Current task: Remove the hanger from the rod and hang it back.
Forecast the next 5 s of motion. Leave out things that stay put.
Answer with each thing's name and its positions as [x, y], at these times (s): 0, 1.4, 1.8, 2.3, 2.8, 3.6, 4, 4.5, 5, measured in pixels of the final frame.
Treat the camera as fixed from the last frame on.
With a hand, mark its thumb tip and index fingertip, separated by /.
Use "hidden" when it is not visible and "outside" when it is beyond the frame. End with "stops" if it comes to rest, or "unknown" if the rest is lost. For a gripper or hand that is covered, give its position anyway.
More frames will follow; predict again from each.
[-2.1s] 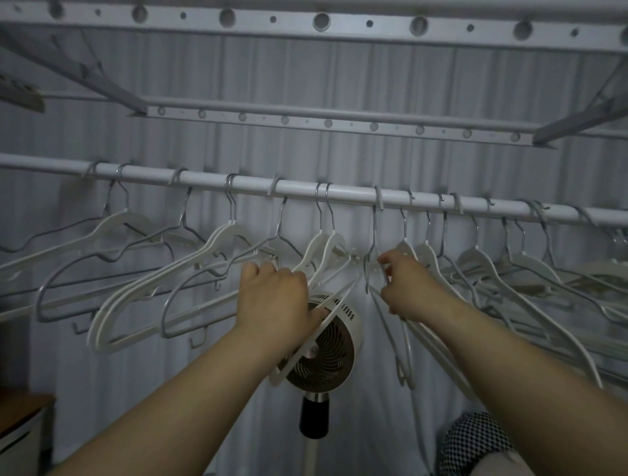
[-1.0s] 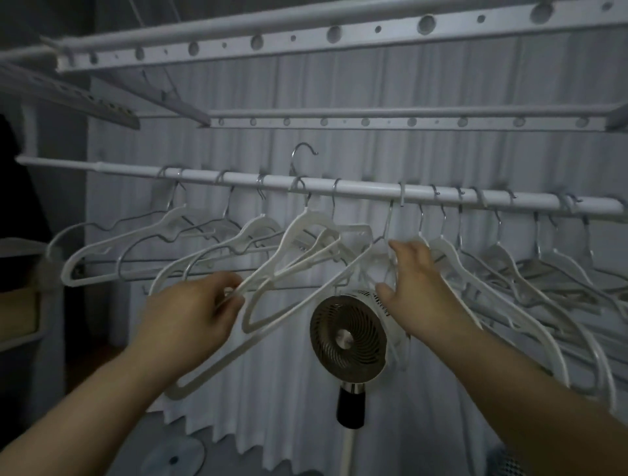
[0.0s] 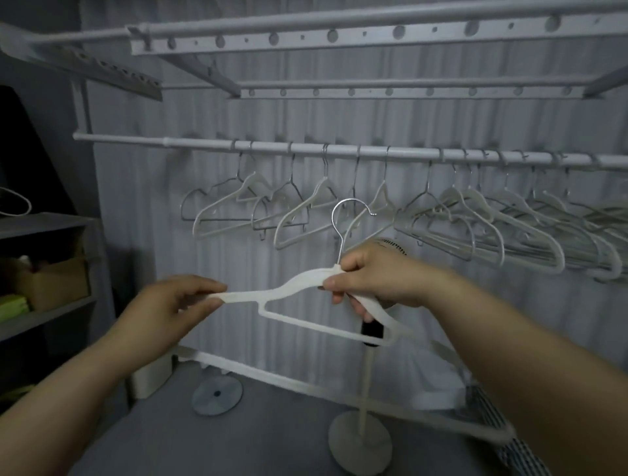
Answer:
white plastic hanger: [329, 314] [403, 257] [403, 235] [402, 219] [394, 224] [402, 208] [397, 219] [411, 200] [415, 207]
left hand: [234, 300]/[240, 298] [397, 251]/[405, 251] [395, 217]/[401, 221] [398, 202]/[401, 206] [391, 210]/[394, 215] [398, 193]/[403, 197] [403, 200]/[400, 202] [361, 209]/[349, 192] [356, 206]/[355, 216]
right hand: [321, 283]/[334, 298] [435, 213]/[432, 205] [444, 215]/[433, 203] [446, 215]/[437, 213] [449, 212]/[438, 207] [460, 213]/[448, 204] [453, 215]/[446, 211] [413, 190]/[410, 178] [412, 225]/[406, 198]

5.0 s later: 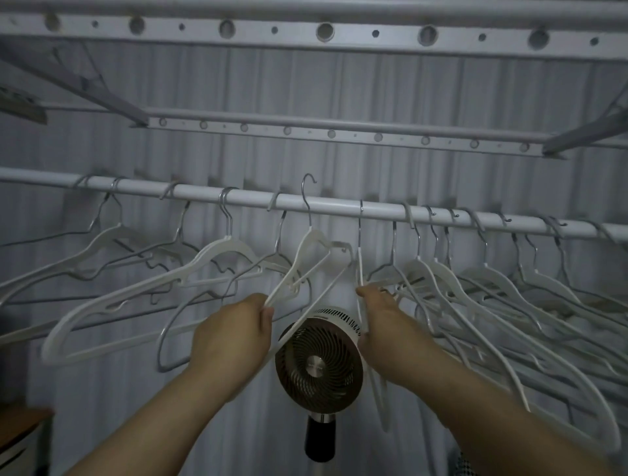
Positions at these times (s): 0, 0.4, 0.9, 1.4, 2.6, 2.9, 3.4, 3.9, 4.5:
white plastic hanger: [363, 294] [362, 287] [348, 305] [348, 305] [348, 305] [348, 305] [348, 305] [363, 287] [369, 282]
white plastic hanger: [299, 285] [282, 289] [182, 382] outside outside outside [231, 413] [291, 327] [295, 309]
left hand: [265, 293]/[263, 310] [240, 307]/[241, 314] [86, 445]/outside unknown
right hand: [359, 327]/[350, 278] [385, 332]/[364, 293] [354, 372]/[349, 328] outside outside outside [347, 311]/[351, 280] [384, 313]/[374, 298] [396, 312]/[380, 295]

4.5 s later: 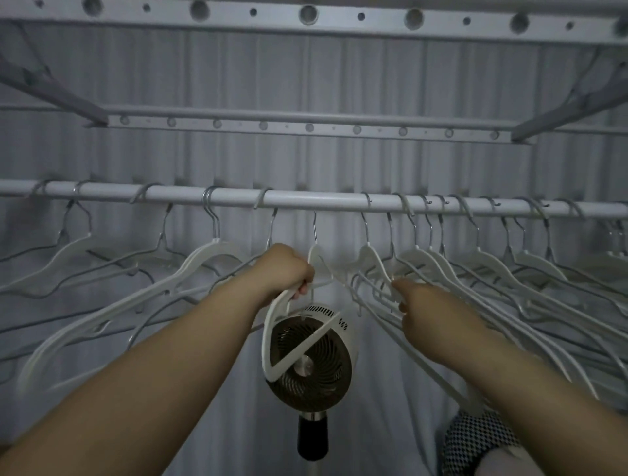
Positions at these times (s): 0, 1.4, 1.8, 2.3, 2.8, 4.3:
white plastic hanger: [299, 309] [330, 275] stops
white plastic hanger: [157, 299] [157, 299] [181, 292] [191, 286] [218, 278] hidden
left hand: [305, 278]/[312, 285] [142, 251]/[159, 242] [140, 326]/[136, 287] [146, 321]/[131, 336] [162, 290]/[163, 288] unknown
right hand: [407, 303]/[387, 288] [337, 258]/[321, 218] [206, 265]/[233, 249] [267, 313]/[273, 281] [316, 308]/[303, 278] outside/[90, 386]

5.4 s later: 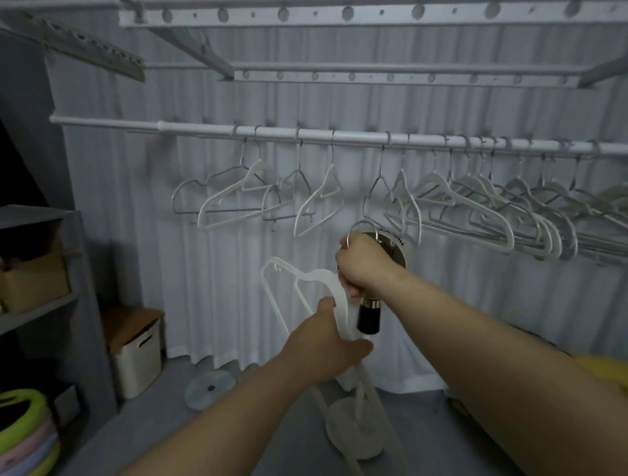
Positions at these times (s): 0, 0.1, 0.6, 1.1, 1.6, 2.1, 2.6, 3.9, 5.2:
white plastic hanger: [324, 314] [331, 305] [343, 250] [370, 217] [367, 196] [370, 196] [388, 203] [360, 186] [371, 201]
white plastic hanger: [320, 201] [320, 201] [320, 201] [320, 201] [320, 201] [320, 201] [320, 201] [309, 197] [260, 226]
left hand: [371, 339]/[343, 302] [357, 316]/[344, 287] [350, 238]/[356, 229] [374, 199]/[374, 203] [367, 186]/[370, 189] [373, 175]/[374, 180] [371, 173]/[355, 170] [284, 197]/[289, 205] [191, 240]/[210, 240]
right hand: [343, 258]/[335, 264] [338, 240]/[336, 231] [381, 213]/[378, 211] [407, 209]/[397, 185] [429, 209]/[414, 200] [431, 210]/[415, 200] [417, 192]/[408, 186] [380, 197]/[380, 190] [314, 206]/[321, 189]

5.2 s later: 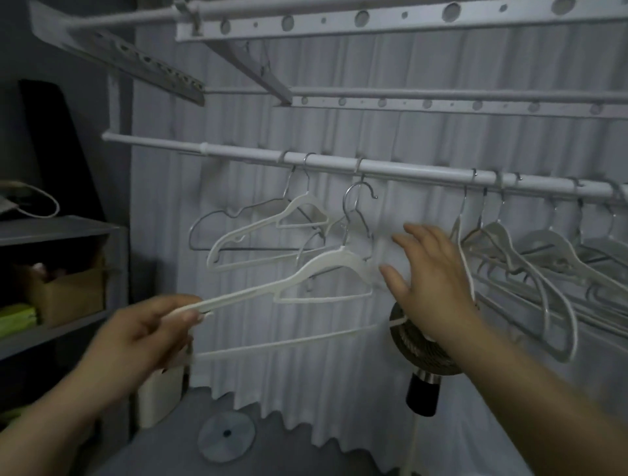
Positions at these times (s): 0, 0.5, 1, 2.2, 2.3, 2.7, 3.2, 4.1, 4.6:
white plastic hanger: [299, 294] [170, 446] outside [391, 332] [399, 326] [415, 311] [404, 275] [386, 248] [395, 248]
left hand: [200, 307]/[220, 320] [96, 364]/[106, 354] outside [387, 309]/[404, 278] [395, 301]/[410, 277] [406, 290]/[422, 290] [402, 257]/[412, 252] [388, 230]/[400, 233] [403, 218]/[393, 206]
right hand: [380, 268]/[391, 242] [235, 342]/[215, 347] [207, 394]/[184, 449] [456, 285]/[453, 262] [461, 285]/[454, 260] [471, 300]/[465, 262] [489, 300]/[472, 267] [476, 291]/[464, 263] [468, 318]/[467, 283]

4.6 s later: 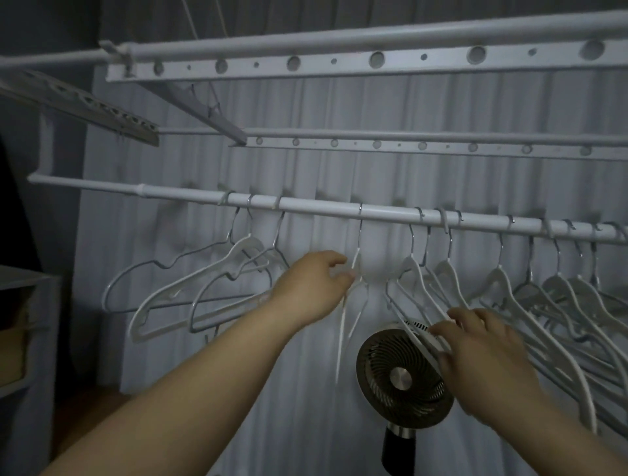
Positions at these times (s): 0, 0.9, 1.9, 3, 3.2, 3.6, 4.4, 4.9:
white plastic hanger: [206, 280] [230, 279] [221, 279] [51, 286] [5, 304] outside outside outside
grey wire hanger: [245, 285] [221, 281] [246, 293] [239, 291] stops
left hand: [353, 267]/[344, 252] [192, 313]/[199, 290] [184, 285]/[202, 287] outside outside outside outside/[94, 450] [65, 448]/[131, 368]
right hand: [434, 382]/[430, 338] [221, 258]/[254, 260] [256, 291]/[240, 286] [248, 250]/[269, 234] [186, 254]/[216, 230] [76, 282]/[86, 268] [97, 369]/[75, 385] [124, 295]/[144, 253]

